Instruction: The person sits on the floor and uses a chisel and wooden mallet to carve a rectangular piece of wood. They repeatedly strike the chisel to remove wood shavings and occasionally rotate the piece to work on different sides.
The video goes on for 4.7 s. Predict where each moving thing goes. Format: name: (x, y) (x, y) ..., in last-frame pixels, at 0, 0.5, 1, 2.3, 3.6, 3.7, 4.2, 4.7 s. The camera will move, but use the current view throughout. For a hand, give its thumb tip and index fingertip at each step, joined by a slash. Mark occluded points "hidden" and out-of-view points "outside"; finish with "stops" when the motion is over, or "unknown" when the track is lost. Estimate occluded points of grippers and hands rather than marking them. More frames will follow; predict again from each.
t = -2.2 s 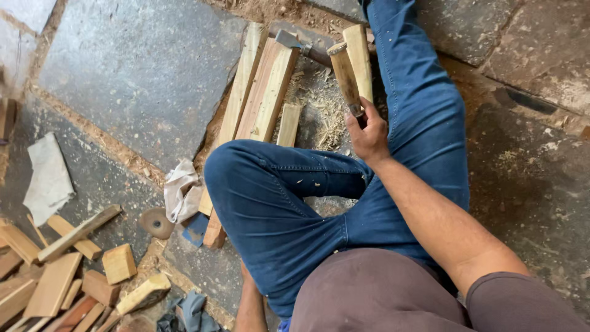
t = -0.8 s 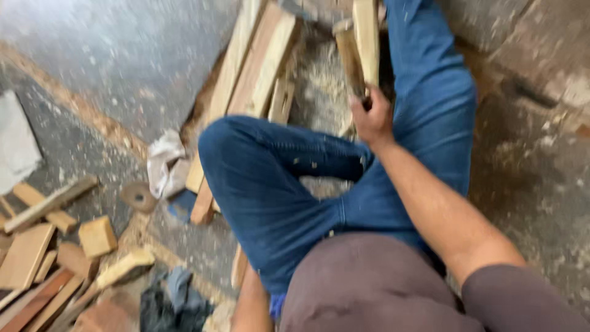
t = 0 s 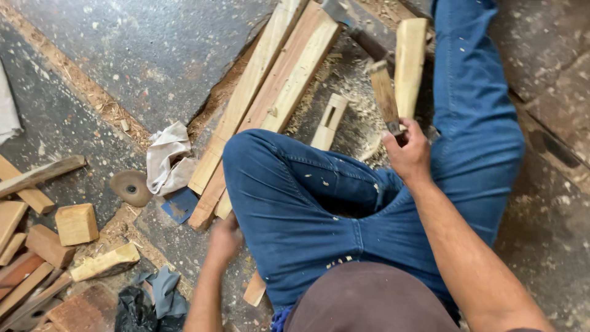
chisel with light wooden handle: (387, 103) (367, 102) stops
wide chisel with dark handle: (356, 33) (356, 33) (359, 51) (363, 119) (349, 122) (346, 113) (349, 118) (343, 99)
tapered wooden mallet: (408, 69) (408, 69) (408, 69) (470, 140) (425, 112) (457, 114) (461, 115) (497, 182)
left hand: (243, 224)/(242, 206) (294, 33)/(292, 27) (325, 63)/(323, 36) (371, 137)/(368, 126) (354, 134)/(354, 122) (356, 131)/(357, 119) (353, 134)/(358, 111) (363, 112)/(360, 100)
right hand: (385, 133)/(396, 121) (378, 112)/(385, 92) (363, 73)/(371, 58) (463, 178)/(467, 151) (398, 182)/(436, 146) (417, 175)/(441, 145) (408, 180)/(424, 153) (477, 217)/(516, 172)

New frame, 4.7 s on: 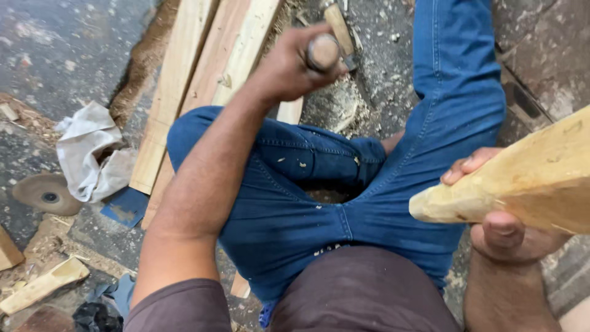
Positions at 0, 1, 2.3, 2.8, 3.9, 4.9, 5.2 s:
wide chisel with dark handle: (320, 53) (340, 48) hidden (296, 81) (300, 58) (292, 59) (318, 53)
tapered wooden mallet: (525, 180) (515, 175) (368, 79) (339, 81) (436, 58) (392, 85) (384, 72)
left hand: (348, 68)/(341, 50) (347, 67)/(350, 47) (346, 86)/(355, 67) (317, 88)/(329, 53) (312, 93)/(313, 75) (311, 67)/(304, 52) (326, 72)/(326, 47)
right hand: (495, 215)/(540, 149) (470, 211)/(532, 151) (372, 144)/(403, 97) (350, 142)/(382, 85) (350, 138)/(377, 89) (399, 172)/(446, 108) (356, 149)/(382, 94)

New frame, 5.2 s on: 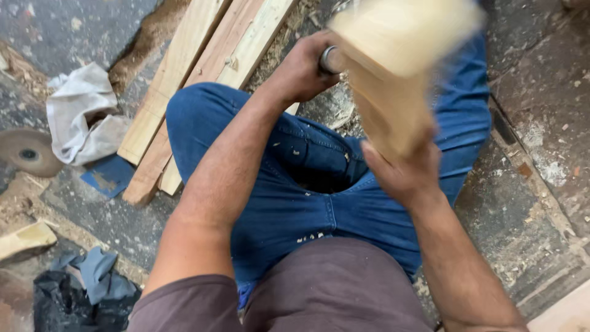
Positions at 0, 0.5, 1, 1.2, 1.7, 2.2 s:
wide chisel with dark handle: (330, 60) (317, 62) (316, 71) (315, 74) (304, 63) (280, 66)
tapered wooden mallet: (395, 83) (377, 91) (357, 96) (388, 96) (434, 78) (370, 108)
left hand: (334, 79)/(338, 56) (328, 77)/(335, 52) (329, 72)/(330, 52) (320, 66)/(315, 54) (315, 73)/(313, 55) (305, 67)/(296, 59)
right hand: (360, 149)/(394, 100) (359, 141)/(401, 92) (361, 141)/(384, 94) (376, 132)/(396, 95) (365, 149)/(413, 101) (360, 125)/(372, 96)

